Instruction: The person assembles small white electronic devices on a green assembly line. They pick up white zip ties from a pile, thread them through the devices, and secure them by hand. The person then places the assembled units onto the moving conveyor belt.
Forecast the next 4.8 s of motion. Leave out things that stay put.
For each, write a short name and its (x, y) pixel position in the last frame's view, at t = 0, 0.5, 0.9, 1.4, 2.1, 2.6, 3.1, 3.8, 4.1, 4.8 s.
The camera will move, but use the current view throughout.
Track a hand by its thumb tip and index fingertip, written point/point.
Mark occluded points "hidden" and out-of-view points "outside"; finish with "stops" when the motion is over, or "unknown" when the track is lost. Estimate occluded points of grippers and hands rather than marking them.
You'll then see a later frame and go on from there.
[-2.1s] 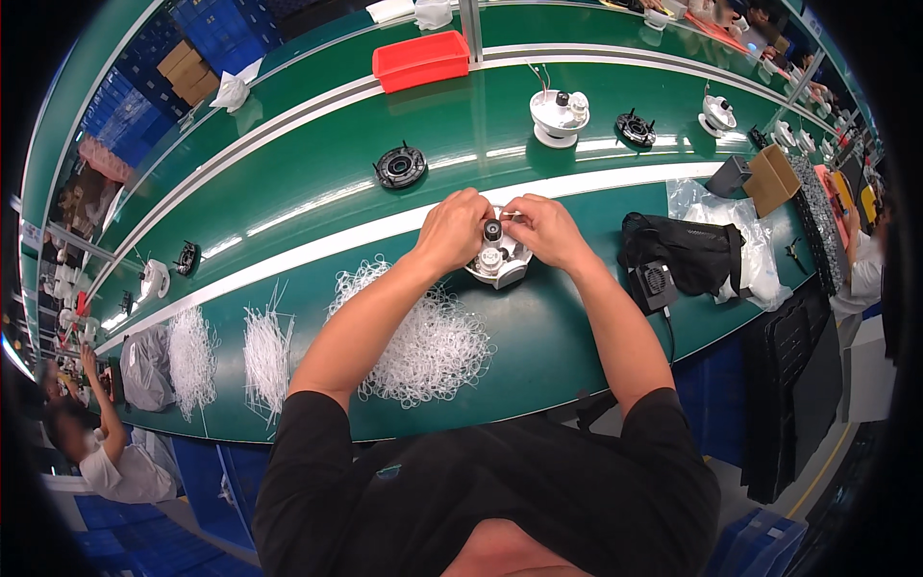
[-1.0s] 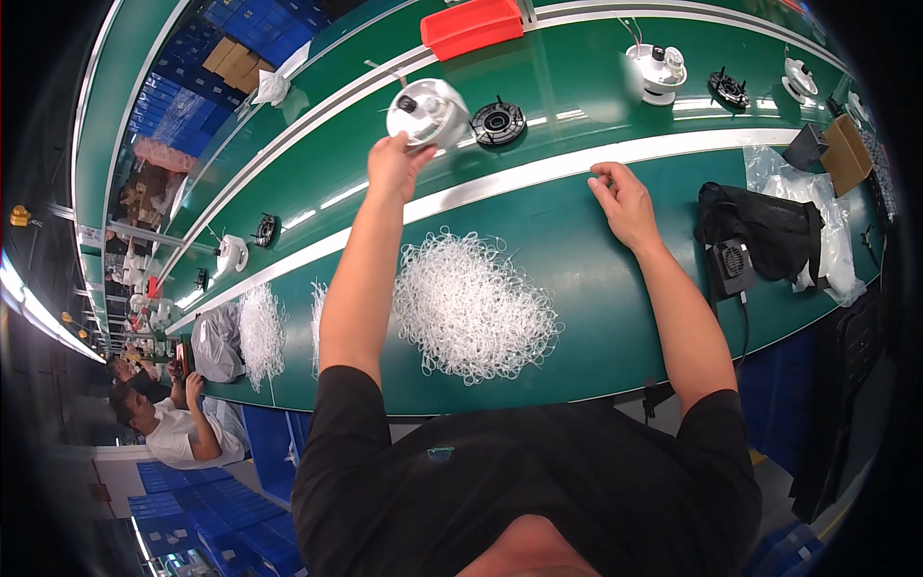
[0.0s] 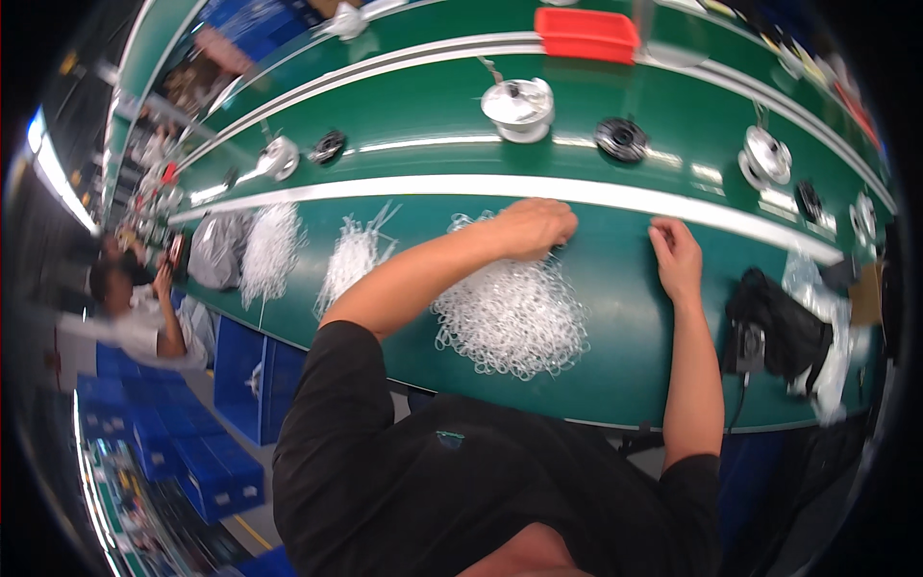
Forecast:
white round electronic device: (278, 157) (278, 157) (278, 157) (278, 157) (313, 148) (378, 112) (624, 264) (647, 272) stops
looped white zip tie: hidden (523, 183) (447, 179) (366, 176) hidden hidden hidden (620, 195) (633, 206) (636, 213)
left hand: (563, 238)/(561, 235) (517, 183)/(521, 187) (439, 181)/(445, 182) (360, 185)/(367, 176) (310, 150)/(321, 157) (369, 134)/(377, 132) (592, 248)/(591, 235) (614, 195)/(616, 186) (627, 206)/(630, 193) (630, 215)/(631, 206)
right hand: (657, 232)/(660, 227) (666, 227)/(666, 225) (669, 225)/(671, 224) (676, 221)/(679, 220) (673, 229)/(678, 231) (639, 193)/(633, 185) (651, 204)/(644, 194) (644, 218)/(636, 211) (645, 221)/(636, 218) (645, 224)/(638, 219)

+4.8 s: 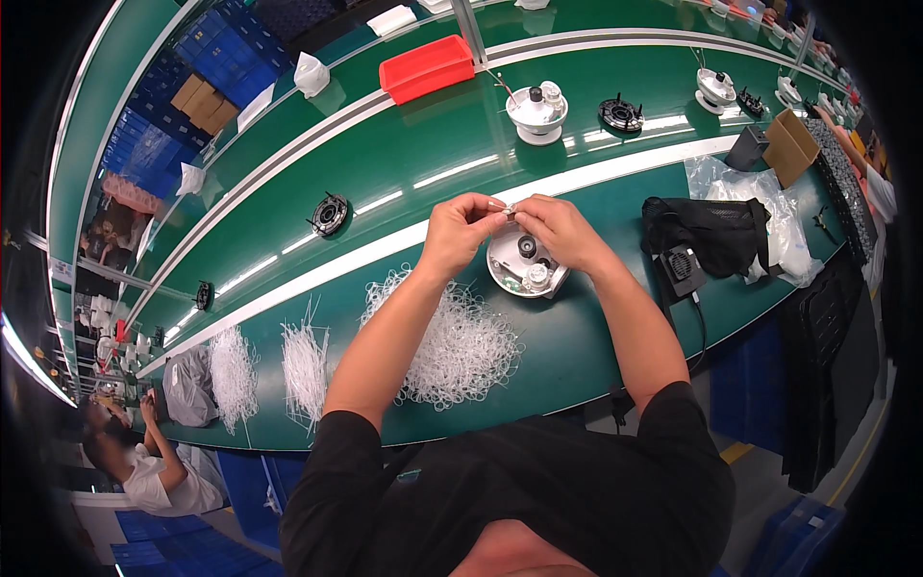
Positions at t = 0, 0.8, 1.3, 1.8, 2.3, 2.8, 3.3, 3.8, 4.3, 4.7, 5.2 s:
white round electronic device: (528, 260) (528, 257) (539, 255) (541, 253) (472, 172) (438, 182) stops
white zip tie: hidden hidden hidden hidden hidden hidden hidden (312, 316) (368, 337) (368, 323) (372, 318)
left hand: (504, 217)/(502, 208) (514, 240)/(509, 233) (504, 236)/(495, 236) (496, 239)/(486, 233) (470, 173)/(475, 176) (414, 204)/(413, 211) (307, 324)/(304, 321) (308, 319)/(307, 319) (373, 346)/(372, 345) (363, 326)/(360, 319) (364, 317)/(366, 312)
right hand: (520, 217)/(514, 216) (534, 196)/(528, 206) (520, 243)/(522, 231) (541, 205)/(532, 205) (570, 182)/(562, 186) (570, 180)/(568, 183) (567, 186)/(567, 184) (567, 186)/(568, 184) (382, 341)/(376, 336) (371, 327)/(376, 325) (377, 326)/(374, 312)

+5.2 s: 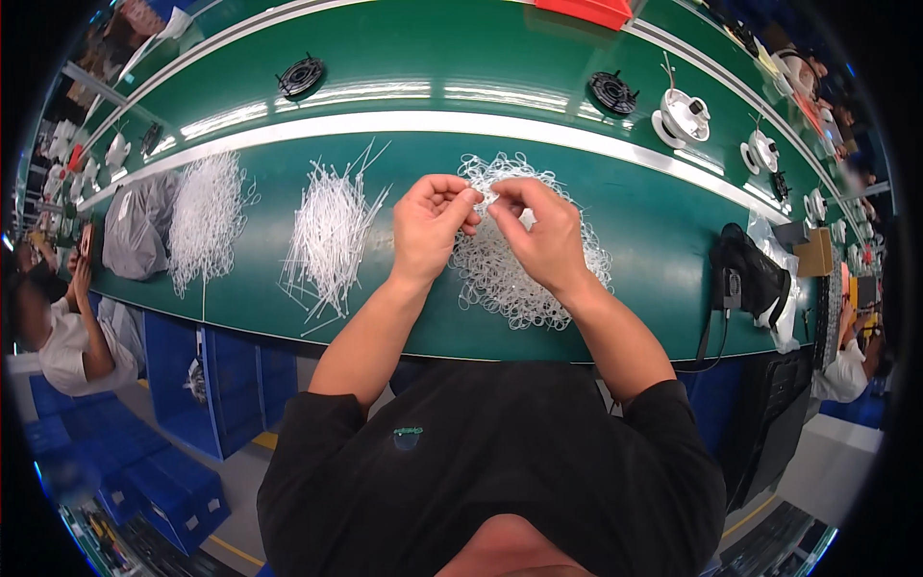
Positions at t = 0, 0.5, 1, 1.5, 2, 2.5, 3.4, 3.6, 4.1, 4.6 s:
white zip tie: hidden hidden hidden hidden hidden hidden hidden (350, 167) (360, 157) (476, 208)
left hand: (469, 191)/(468, 186) (467, 193)/(467, 187) (469, 194)/(469, 187) (476, 200)/(479, 193) (467, 201)/(462, 192) (349, 162)/(339, 160) (341, 154)/(334, 155) (345, 157)/(337, 160) (364, 137)/(361, 141) (461, 211)/(462, 201)
right hand: (495, 208)/(501, 190) (487, 201)/(488, 196) (486, 201)/(490, 195) (488, 201)/(495, 188) (498, 208)/(507, 197) (520, 207)/(527, 201) (518, 217)/(526, 210) (517, 217)/(524, 211) (504, 214)/(512, 197) (490, 210)/(495, 192)

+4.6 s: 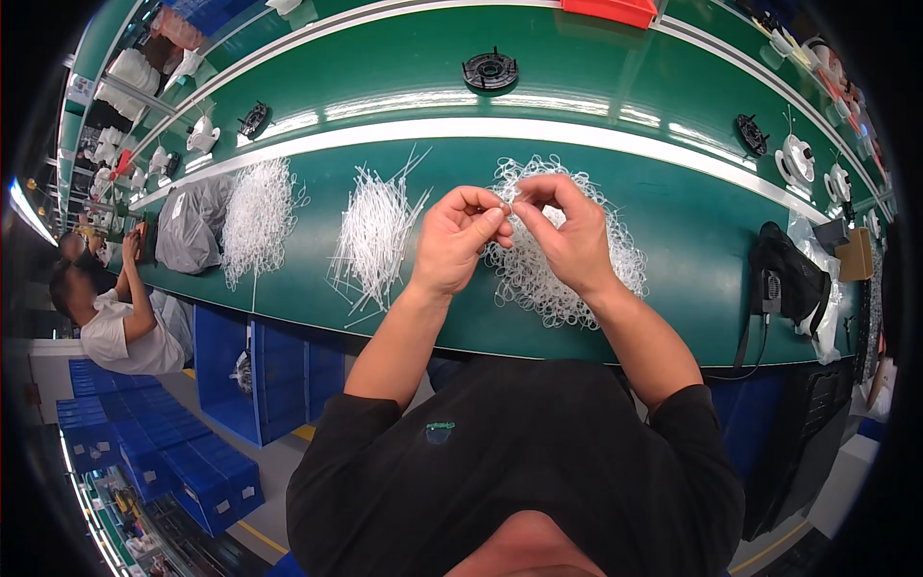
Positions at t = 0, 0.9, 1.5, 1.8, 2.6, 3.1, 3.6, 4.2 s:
white zip tie: hidden hidden hidden hidden hidden (412, 167) (526, 206) (523, 214)
left hand: (494, 210)/(495, 201) (500, 215)/(502, 207) (394, 169)/(388, 170) (393, 173)/(387, 171) (402, 179)/(394, 177) (406, 171)/(398, 170) (505, 218)/(501, 212) (507, 204)/(510, 204)
right hand: (519, 208)/(524, 191) (514, 213)/(517, 205) (565, 207)/(569, 203) (567, 212)/(571, 209) (556, 218)/(561, 214) (562, 218)/(564, 210) (524, 211)/(528, 198) (532, 224)/(536, 215)

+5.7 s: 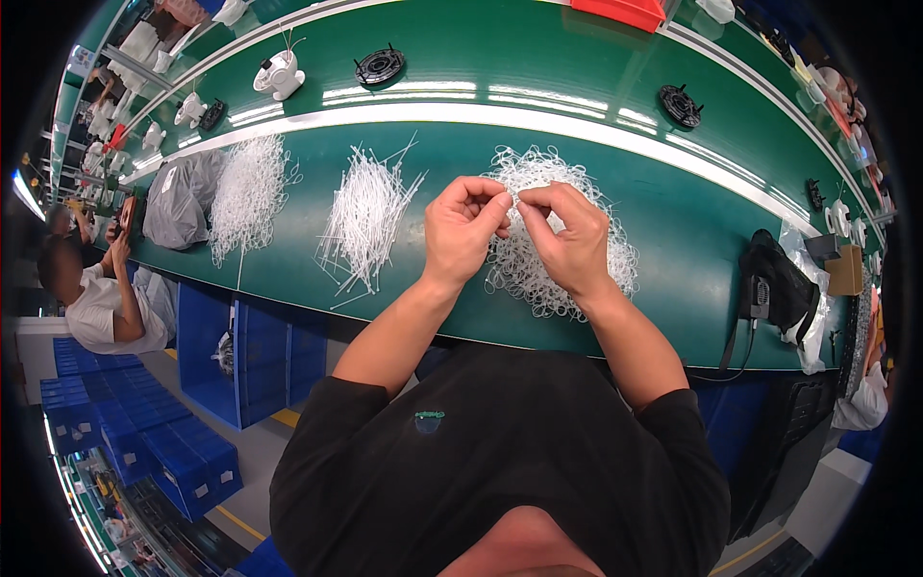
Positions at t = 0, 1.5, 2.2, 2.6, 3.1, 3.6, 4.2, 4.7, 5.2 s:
white zip tie: hidden hidden (454, 175) (512, 191) (503, 193) (510, 200) hidden hidden hidden
left hand: (505, 196)/(503, 192) (372, 148)/(363, 148) (435, 141)/(442, 148) (497, 191)/(500, 183) (489, 185)/(490, 179) (505, 203)/(507, 196) (395, 163)/(386, 165) (400, 174)/(391, 174) (405, 177)/(397, 175)
right hand: (528, 204)/(529, 197) (561, 206)/(566, 203) (507, 207)/(514, 193) (523, 194)/(531, 174) (515, 202)/(515, 195) (517, 203)/(521, 197) (572, 201)/(576, 196) (567, 204)/(570, 200) (563, 205)/(568, 202)

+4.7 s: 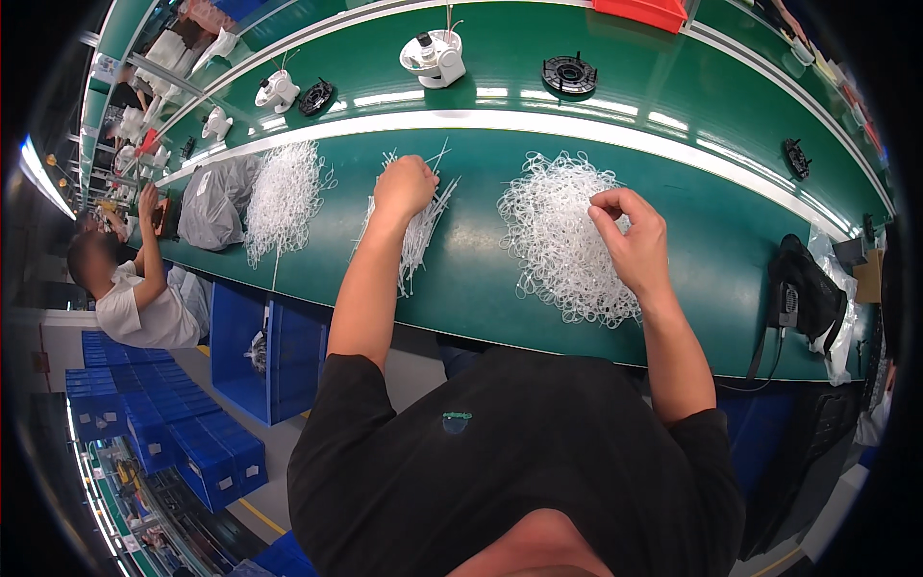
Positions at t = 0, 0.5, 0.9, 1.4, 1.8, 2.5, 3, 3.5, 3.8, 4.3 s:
white zip tie: hidden hidden hidden hidden (436, 170) (513, 203) (540, 196) (535, 198) (540, 203) hidden
left hand: (433, 180)/(425, 179) (439, 183)/(430, 181) (437, 180)/(429, 179) (437, 184)/(428, 183) (436, 182)/(426, 182) (490, 166)/(494, 168) (527, 199)/(528, 190) (520, 192)/(522, 184) (531, 204)/(531, 197) (472, 175)/(464, 174)
right hand: (596, 210)/(600, 206) (592, 211)/(597, 208) (590, 214)/(595, 210) (588, 215)/(593, 212) (585, 218)/(591, 215) (523, 219)/(528, 202) (550, 202)/(554, 193) (548, 211)/(549, 202) (551, 211)/(550, 204) (574, 215)/(579, 209)

